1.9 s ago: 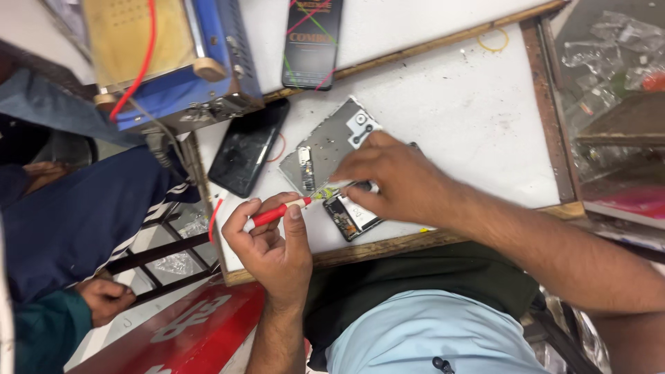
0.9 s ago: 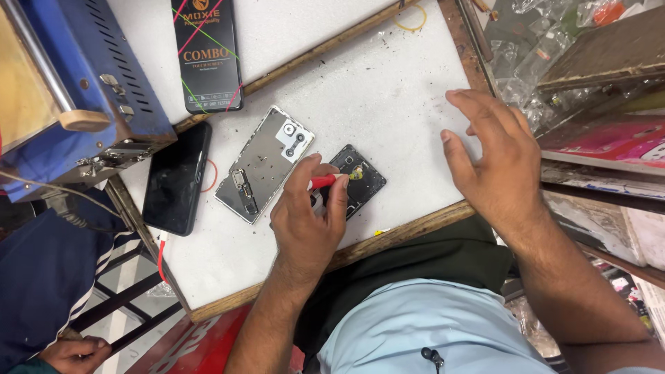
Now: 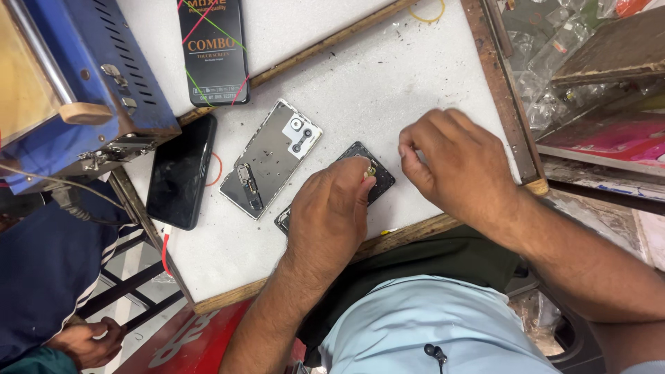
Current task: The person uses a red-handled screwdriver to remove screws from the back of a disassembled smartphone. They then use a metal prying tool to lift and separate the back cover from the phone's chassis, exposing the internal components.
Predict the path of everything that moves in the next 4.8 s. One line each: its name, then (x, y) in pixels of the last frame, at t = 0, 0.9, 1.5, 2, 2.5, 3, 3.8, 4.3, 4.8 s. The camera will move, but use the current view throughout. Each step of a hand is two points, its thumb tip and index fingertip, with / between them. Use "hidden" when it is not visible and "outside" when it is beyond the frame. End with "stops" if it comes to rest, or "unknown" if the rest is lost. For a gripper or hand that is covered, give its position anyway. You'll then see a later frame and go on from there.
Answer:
red-handled screwdriver: (364, 175) (365, 181) (366, 186) (378, 183) (364, 172) (358, 175) (348, 180) (349, 180) (371, 192)
metal prying tool: hidden hidden hidden hidden hidden hidden (403, 183) (425, 169) (419, 175)
left hand: (373, 182)/(361, 162) (375, 188)/(379, 173) (373, 191)/(385, 175) (386, 188)/(402, 175) (362, 196)/(380, 170) (362, 185)/(369, 164) (362, 177)/(339, 159) (362, 175)/(339, 160) (376, 194)/(394, 181)
right hand: (400, 159)/(406, 152) (392, 173)/(400, 158) (432, 158)/(424, 144) (393, 187)/(388, 166) (396, 186)/(387, 163) (395, 184)/(387, 166) (388, 187)/(382, 168) (415, 163)/(408, 163) (403, 172)/(400, 159)

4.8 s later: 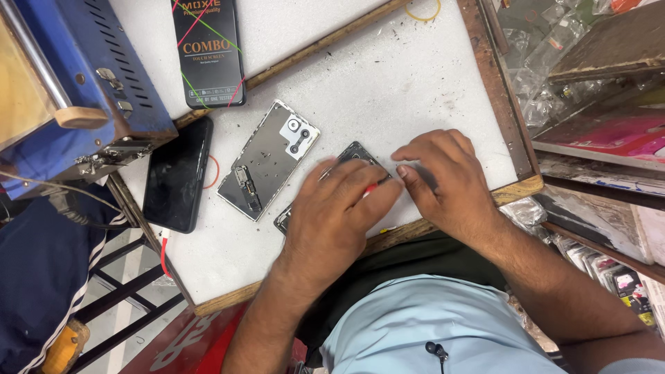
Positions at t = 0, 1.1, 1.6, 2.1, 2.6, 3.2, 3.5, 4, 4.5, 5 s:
red-handled screwdriver: (371, 189) (318, 202) (302, 188) (332, 170) hidden hidden hidden hidden hidden (318, 166)
metal prying tool: (418, 173) hidden hidden (396, 125) (394, 140) (392, 139) (390, 141) (392, 142) (390, 145) (386, 147)
left hand: (376, 191)/(393, 179) (335, 199)/(296, 188) (315, 180)/(280, 172) (336, 176)/(329, 154) (348, 165)/(333, 148) (351, 163)/(334, 141) (325, 179)/(337, 155) (328, 173)/(328, 151) (337, 172)/(328, 154) (332, 160)/(309, 145)
right hand: (403, 170)/(399, 157) (362, 199)/(359, 179) (306, 157)/(303, 148) (369, 133)/(358, 125) (373, 145)/(360, 135) (373, 143)/(358, 133) (372, 148)/(359, 137) (376, 149)/(355, 137) (371, 152)/(355, 142) (366, 160)/(356, 148)

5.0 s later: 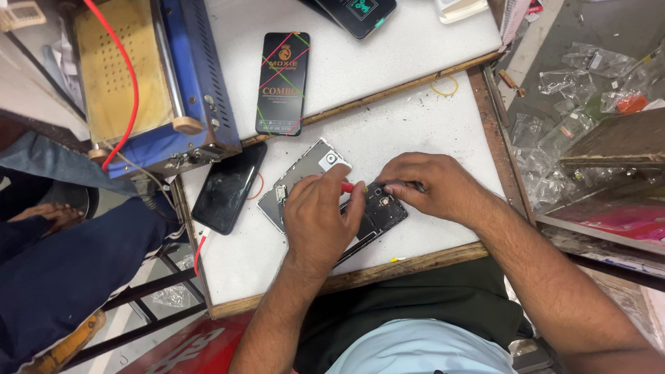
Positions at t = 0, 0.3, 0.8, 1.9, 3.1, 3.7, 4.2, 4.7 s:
red-handled screwdriver: (350, 187) (346, 189) (355, 185) hidden hidden hidden hidden (360, 177)
left hand: (361, 185)/(347, 169) (355, 185)/(340, 171) (364, 186)/(342, 169) (380, 184)/(394, 158) (379, 181)/(376, 157) (374, 190)/(393, 166) (377, 182)/(387, 162) (372, 172)/(354, 158)
right hand: (387, 194)/(380, 183) (388, 188)/(381, 181) (387, 196)/(382, 183) (400, 183)/(400, 171) (395, 179)/(390, 170) (396, 179)/(390, 170) (392, 183)/(390, 170) (391, 183)/(389, 173)

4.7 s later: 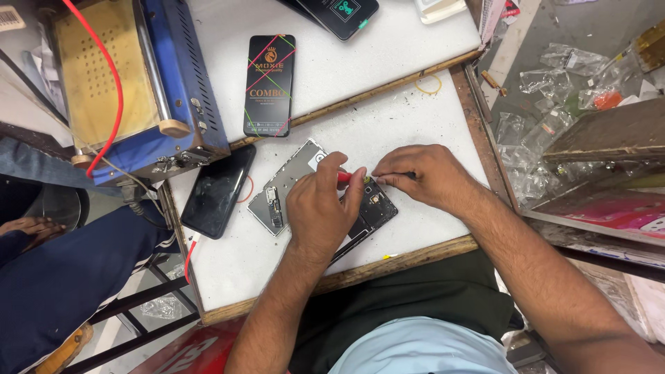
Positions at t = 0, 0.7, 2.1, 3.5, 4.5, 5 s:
red-handled screwdriver: (348, 178) (344, 179) (320, 182) (259, 265) (337, 197) hidden
metal prying tool: (401, 176) (402, 176) (393, 182) hidden (401, 190) (408, 192)
left hand: (359, 173)/(341, 159) (358, 170)/(339, 158) (332, 175)/(307, 166) (265, 256)/(241, 252) (348, 198)/(324, 175) (380, 190)/(368, 174)
right hand: (379, 183)/(376, 174) (380, 181)/(376, 172) (372, 186)/(370, 176) (302, 197)/(294, 192) (387, 194)/(385, 181) (389, 191)/(387, 182)

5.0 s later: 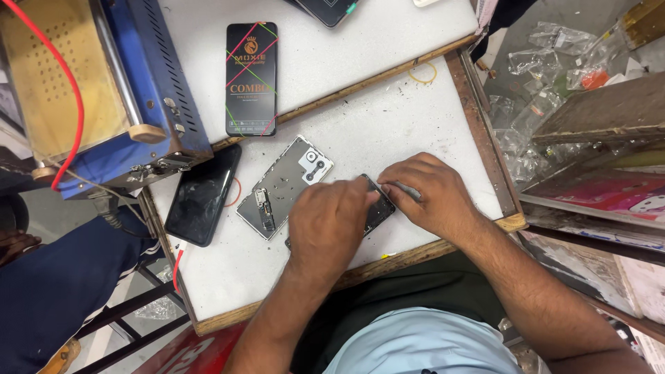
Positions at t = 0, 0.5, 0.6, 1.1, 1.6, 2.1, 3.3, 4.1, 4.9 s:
left hand: (377, 192)/(365, 177) (357, 201)/(361, 184) (360, 207)/(370, 193) (356, 211)/(374, 191) (353, 207)/(369, 180) (361, 185)/(344, 167) (361, 189)/(335, 175) (355, 189)/(335, 177) (375, 184)/(355, 171)
right hand: (385, 190)/(383, 180) (383, 190)/(381, 179) (383, 188)/(383, 180) (383, 190)/(382, 182) (381, 189)/(380, 177) (383, 191)/(381, 182) (377, 206)/(373, 184) (382, 201)/(379, 184) (390, 195)/(384, 180)

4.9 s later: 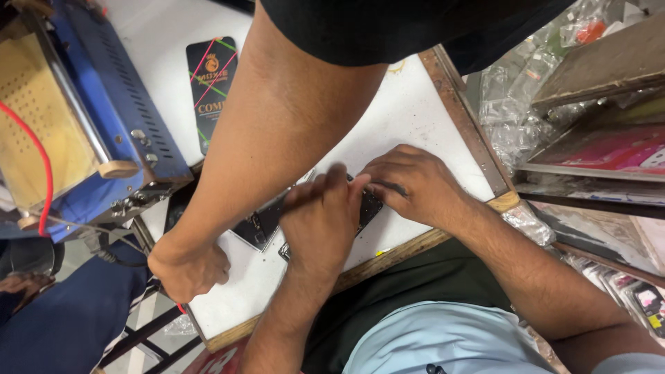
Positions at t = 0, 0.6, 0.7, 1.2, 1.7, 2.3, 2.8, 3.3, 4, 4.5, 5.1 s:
red-handled screwdriver: hidden hidden hidden (335, 196) (324, 199) (319, 208) (311, 216) (326, 212) (274, 294) (278, 283) (291, 275)
metal prying tool: (388, 187) (386, 192) (385, 190) (387, 191) (388, 192) (397, 193) (393, 190) (394, 203) (388, 211) hidden hidden
opened black smartphone chassis: (334, 219) (334, 219) (334, 219) (334, 219) (334, 219) (334, 219) (334, 219) (334, 219) (334, 219) (334, 219) (327, 233)
left hand: (357, 186)/(336, 175) (347, 187)/(343, 185) (343, 203)/(354, 182) (354, 192)/(332, 175) (340, 193)/(311, 180) (332, 202)/(301, 195) (325, 207)/(293, 201) (343, 204)/(310, 196) (278, 289)/(266, 269) (282, 278)/(270, 265) (306, 275)/(285, 263)
right hand: (374, 194)/(366, 181) (372, 194)/(362, 183) (372, 195)/(362, 179) (369, 197)/(360, 188) (371, 196)/(364, 184) (371, 195)/(376, 187) (370, 198)/(377, 189) (366, 207)/(369, 197) (368, 203)/(357, 198) (284, 201)/(254, 197) (338, 247)/(344, 220)

